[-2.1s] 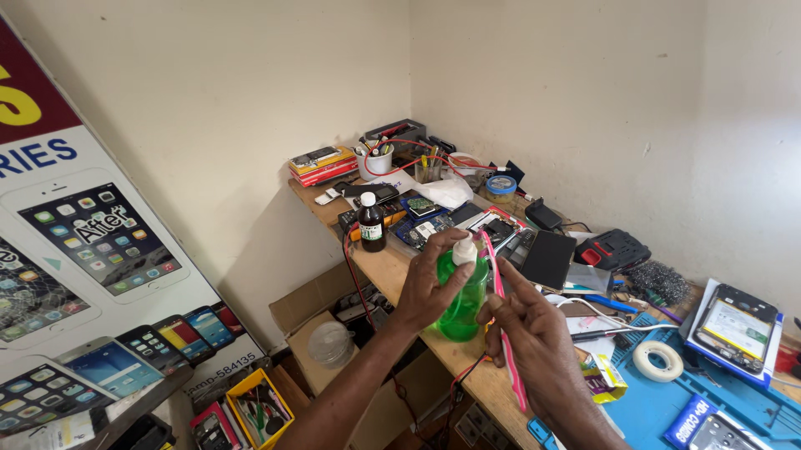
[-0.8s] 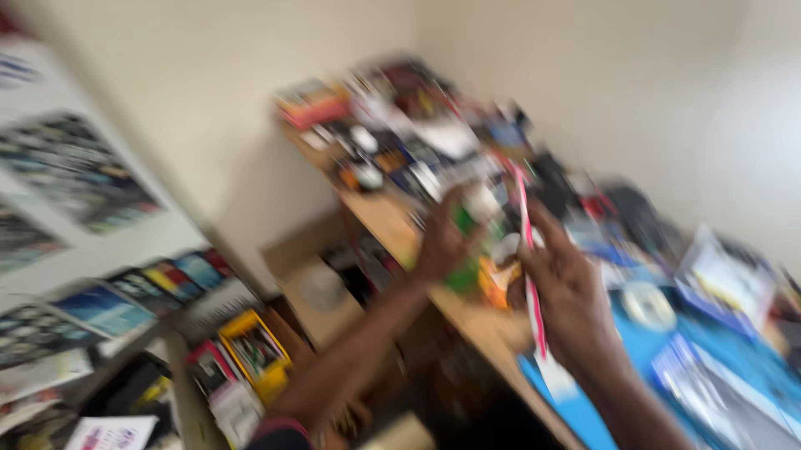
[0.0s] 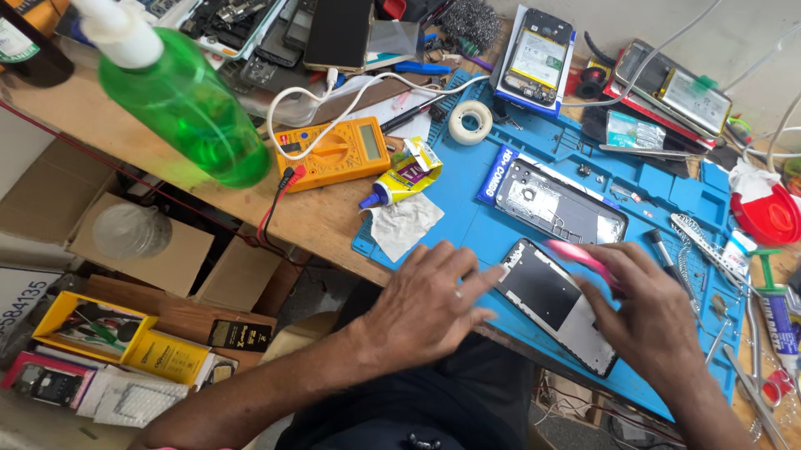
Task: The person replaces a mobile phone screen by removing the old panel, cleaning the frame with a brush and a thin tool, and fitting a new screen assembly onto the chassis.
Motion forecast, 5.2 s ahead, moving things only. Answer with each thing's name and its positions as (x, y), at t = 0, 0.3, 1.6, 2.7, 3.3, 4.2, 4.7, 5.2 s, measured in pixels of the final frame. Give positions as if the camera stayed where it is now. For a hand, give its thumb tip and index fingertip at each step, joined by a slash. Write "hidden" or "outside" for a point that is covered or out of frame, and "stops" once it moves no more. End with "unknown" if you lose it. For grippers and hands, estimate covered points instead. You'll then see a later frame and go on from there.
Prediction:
pink toothbrush: (607, 275) (618, 313) (607, 352) (704, 346) (692, 317) (721, 294) (721, 340) (756, 328)
black and silver phone chassis: (557, 306) (564, 301) (548, 344) (645, 288) (572, 303) (608, 293) (653, 303) (624, 301)
left hand: (485, 319)/(499, 273) (496, 291)/(499, 238) (547, 307)/(565, 268) (655, 321)/(660, 210) (610, 272)/(619, 248) (630, 287)/(637, 255) (660, 323)/(677, 280) (644, 274)/(652, 254)
right hand: (569, 293)/(576, 249) (559, 340)/(599, 263) (569, 325)/(587, 290) (691, 301)/(667, 301) (651, 280)/(664, 258) (645, 261)/(656, 253) (677, 289)/(694, 275) (666, 279)/(678, 260)

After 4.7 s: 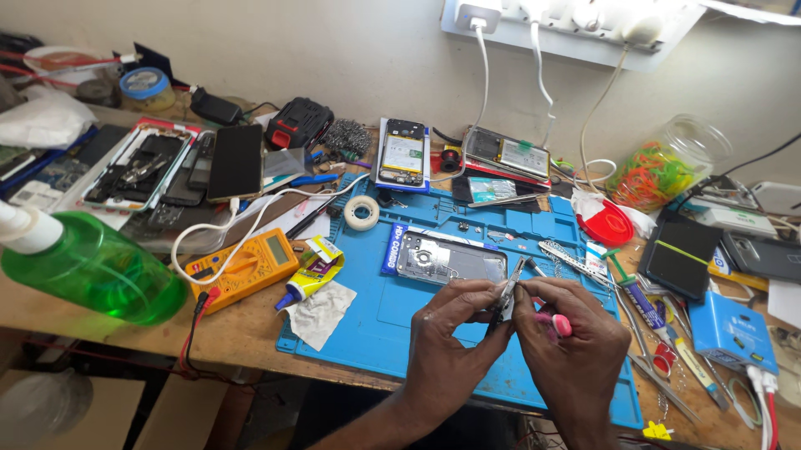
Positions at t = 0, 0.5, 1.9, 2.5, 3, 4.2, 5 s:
pink toothbrush: (556, 323) (578, 307) (539, 309) (526, 323) (547, 333) (546, 310) (542, 324)
black and silver phone chassis: (503, 309) (489, 314) (485, 318) (476, 314) (475, 316) (430, 349) (427, 357)
left hand: (513, 323)/(508, 286) (491, 289)/(494, 273) (495, 286)/(498, 272) (481, 286)/(485, 271) (473, 278)/(479, 263) (410, 307)/(457, 293) (407, 311)/(458, 299)
right hand: (518, 294)/(525, 280) (513, 288)/(519, 272) (500, 281)/(509, 260) (496, 288)/(502, 269) (510, 291)/(527, 260) (532, 305)/(533, 288) (504, 309)/(491, 284)

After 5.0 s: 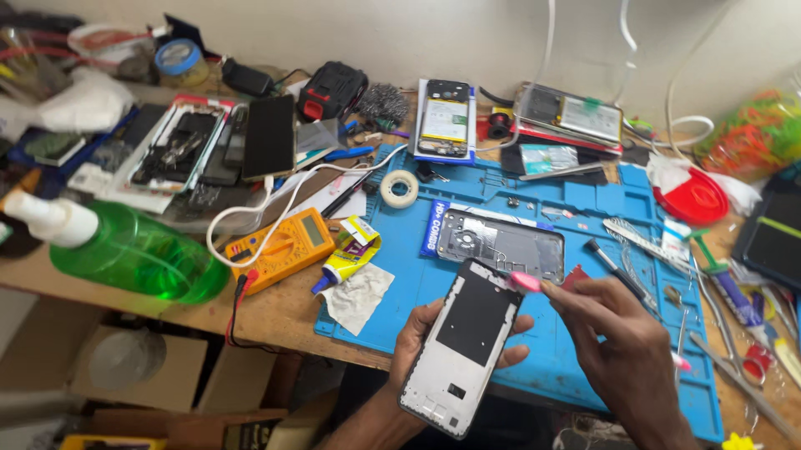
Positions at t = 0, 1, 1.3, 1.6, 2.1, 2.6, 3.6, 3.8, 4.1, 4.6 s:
pink toothbrush: (598, 323) (590, 323) (595, 335) (604, 345) (598, 336) (558, 319) (564, 300) (593, 335) (598, 337) (585, 310)
left hand: (442, 298)/(499, 286) (446, 298)/(499, 287) (450, 301)/(505, 293) (451, 303)/(507, 297) (453, 305)/(509, 299) (466, 299)/(505, 312) (450, 302)/(506, 299) (453, 300)/(510, 303) (453, 297)/(507, 297) (462, 293)/(512, 289)
right hand: (553, 301)/(538, 274) (553, 303)/(537, 273) (557, 311)/(544, 281) (573, 322)/(563, 293) (555, 317)/(542, 288) (530, 312)/(503, 288) (540, 299)/(520, 274) (555, 317)/(542, 294) (559, 317)/(546, 287) (556, 310)/(540, 281)

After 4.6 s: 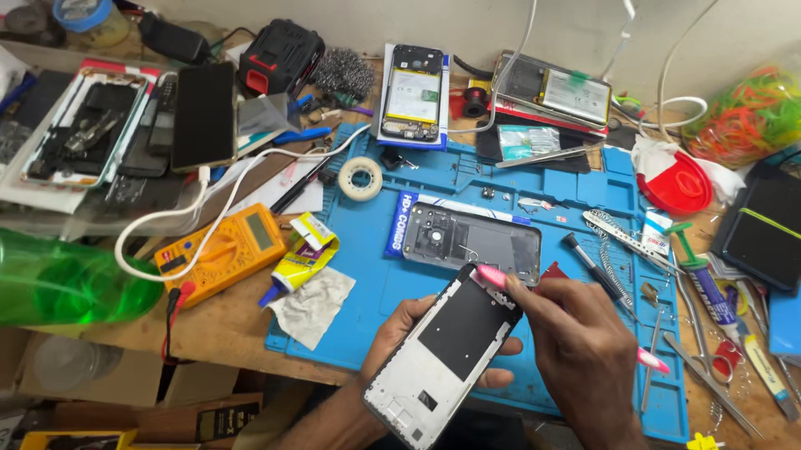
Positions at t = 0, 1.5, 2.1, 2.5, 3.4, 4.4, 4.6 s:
pink toothbrush: (569, 319) (607, 355) (610, 320) stops
black and silver phone chassis: (444, 356) (433, 342) (465, 317) (433, 337) (423, 324) (417, 317) (417, 316)
thin metal pry tool: (651, 357) (651, 357) hidden hidden (545, 350) (541, 344) (538, 344)
left hand: (435, 297)/(491, 293) (416, 287)/(475, 290) (466, 261)/(519, 268) (451, 289)/(474, 288) (451, 364)/(455, 273) (448, 352)/(447, 287) (445, 351)/(439, 293)
right hand: (538, 314)/(522, 285) (574, 335)/(564, 301) (646, 339)/(658, 349) (680, 318)/(682, 326) (570, 352)/(580, 325) (497, 321)/(495, 301) (495, 319)/(494, 301)

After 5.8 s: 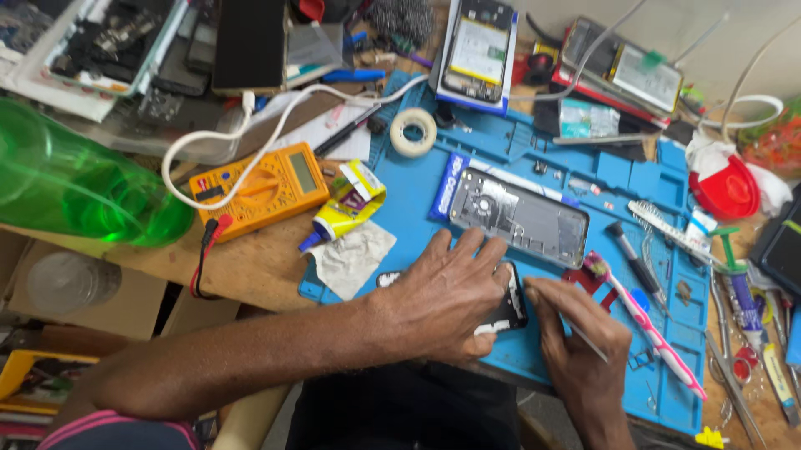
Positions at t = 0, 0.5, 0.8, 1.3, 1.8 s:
thin metal pry tool: (574, 329) (574, 308) (567, 305) (520, 313) (513, 307)
left hand: (481, 339)/(484, 280) (482, 344)/(490, 273) (485, 349)/(487, 275) (426, 356)/(418, 280) (423, 356)/(416, 278)
right hand: (533, 295)/(535, 278) (527, 280)/(527, 264) (525, 280)/(524, 262) (498, 283)/(500, 261) (481, 281)/(482, 263)

